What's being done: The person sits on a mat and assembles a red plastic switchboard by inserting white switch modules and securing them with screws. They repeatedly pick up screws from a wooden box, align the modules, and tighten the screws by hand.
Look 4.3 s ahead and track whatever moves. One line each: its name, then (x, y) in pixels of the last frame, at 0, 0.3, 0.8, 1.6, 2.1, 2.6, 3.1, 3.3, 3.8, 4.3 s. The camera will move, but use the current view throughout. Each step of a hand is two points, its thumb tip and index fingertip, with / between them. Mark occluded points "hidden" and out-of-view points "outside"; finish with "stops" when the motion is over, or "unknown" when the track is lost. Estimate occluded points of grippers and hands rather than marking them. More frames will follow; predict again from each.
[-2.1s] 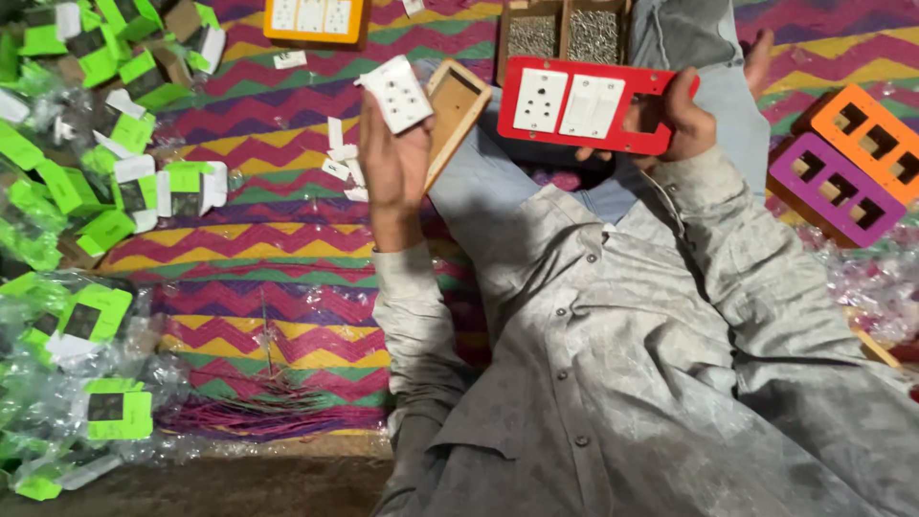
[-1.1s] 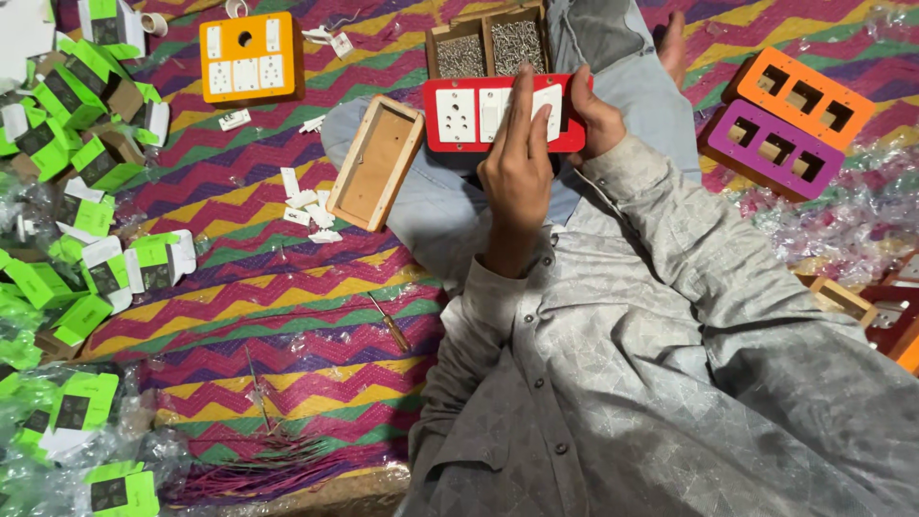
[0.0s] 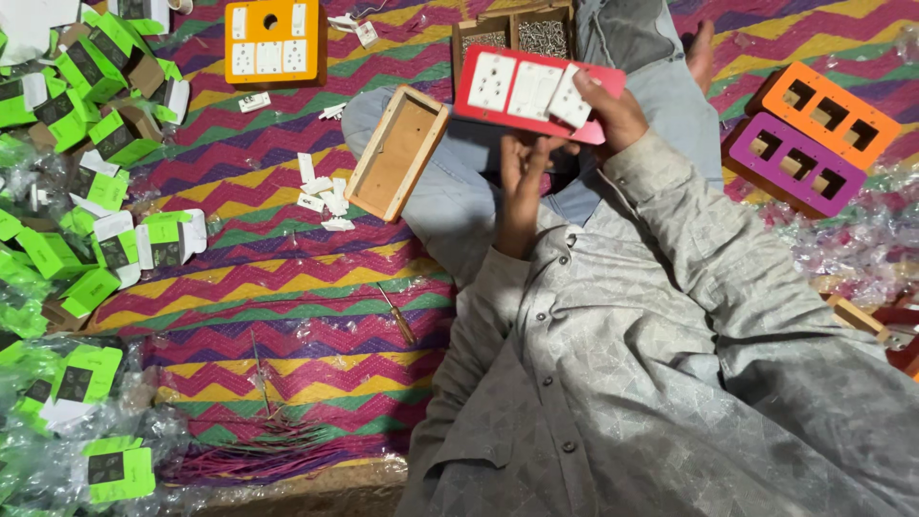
red switchboard plate: (537, 95) (510, 131) (494, 136) (502, 148) (503, 155) (503, 155) (504, 156) (504, 155) (501, 158) (511, 162)
white socket module: (573, 98) (546, 122) (541, 119) (545, 147) (547, 160) (548, 161) (548, 162) (549, 159) (546, 159) (554, 163)
left hand: (540, 138)/(536, 129) (525, 140)/(518, 116) (509, 139)/(502, 119) (534, 152)/(504, 118) (536, 158)/(519, 135) (537, 160)/(522, 144) (537, 160)/(522, 145) (538, 159)/(522, 145) (539, 158)/(519, 140) (551, 168)/(529, 144)
right hand: (583, 77)/(554, 81) (549, 109)/(539, 105) (527, 141)/(558, 83) (555, 75)/(548, 71) (535, 62)/(540, 61) (539, 68)/(538, 58) (531, 36)/(535, 23) (566, 85)/(567, 77) (567, 142)/(571, 138) (561, 147)/(576, 133)

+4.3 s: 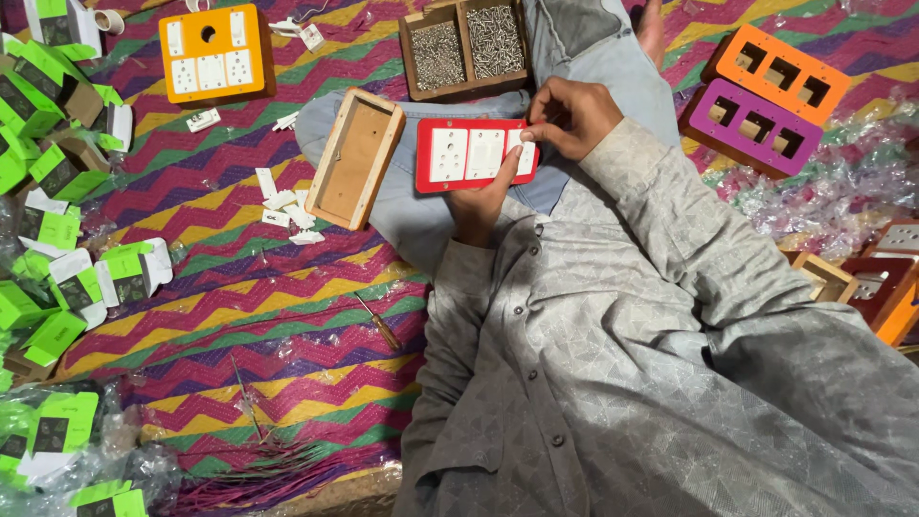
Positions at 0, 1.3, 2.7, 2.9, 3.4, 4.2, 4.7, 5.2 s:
red switchboard plate: (477, 154) (506, 154) (443, 167) stops
white socket module: (520, 151) (514, 143) (429, 131) stops
left hand: (517, 155)/(493, 134) (511, 189)/(483, 133) (414, 158)/(440, 123) (410, 156)/(442, 123) (401, 155)/(442, 126) (398, 157)/(442, 130) stops
right hand: (524, 133)/(539, 118) (527, 79)/(523, 118) (426, 40)/(428, 40) (458, 63)/(458, 57) (466, 123)/(457, 111) (452, 127)/(448, 114) (454, 136)/(454, 119) (457, 143)/(450, 122)

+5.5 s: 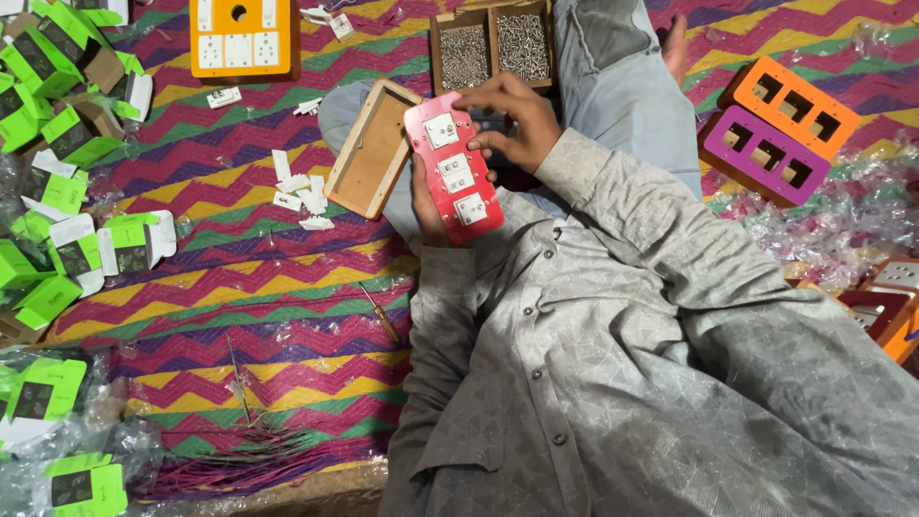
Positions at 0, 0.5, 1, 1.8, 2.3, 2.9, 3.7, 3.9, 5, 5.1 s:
red switchboard plate: (454, 168) (452, 171) (451, 170) (466, 160) (478, 174) stops
white socket module: (442, 131) (441, 132) (440, 130) (449, 122) (455, 142) (458, 151) stops
left hand: (410, 156)/(457, 128) (409, 154)/(457, 126) (408, 155)/(455, 127) (407, 165)/(446, 128) (450, 141)/(459, 125) stops
right hand: (475, 147)/(470, 119) (476, 145)/(469, 131) (474, 147)/(472, 130) (478, 123)/(475, 107) (475, 130)/(473, 126) (514, 43)/(516, 45) (494, 130)/(494, 121) (485, 139)/(487, 133) (467, 145)/(485, 132) (470, 143)/(485, 123)

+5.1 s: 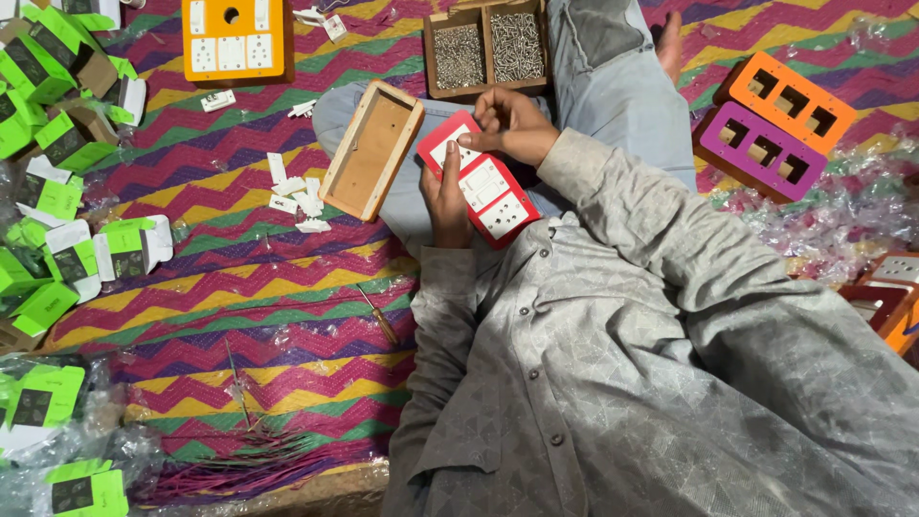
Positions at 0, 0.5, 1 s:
red switchboard plate: (478, 180) (465, 176) (505, 146)
white socket module: (455, 148) (438, 148) (465, 126)
left hand: (449, 147)/(458, 137) (429, 151)/(432, 134) (496, 154)/(446, 117)
right hand: (466, 143)/(481, 123) (477, 185)/(487, 157) (522, 137)/(505, 120)

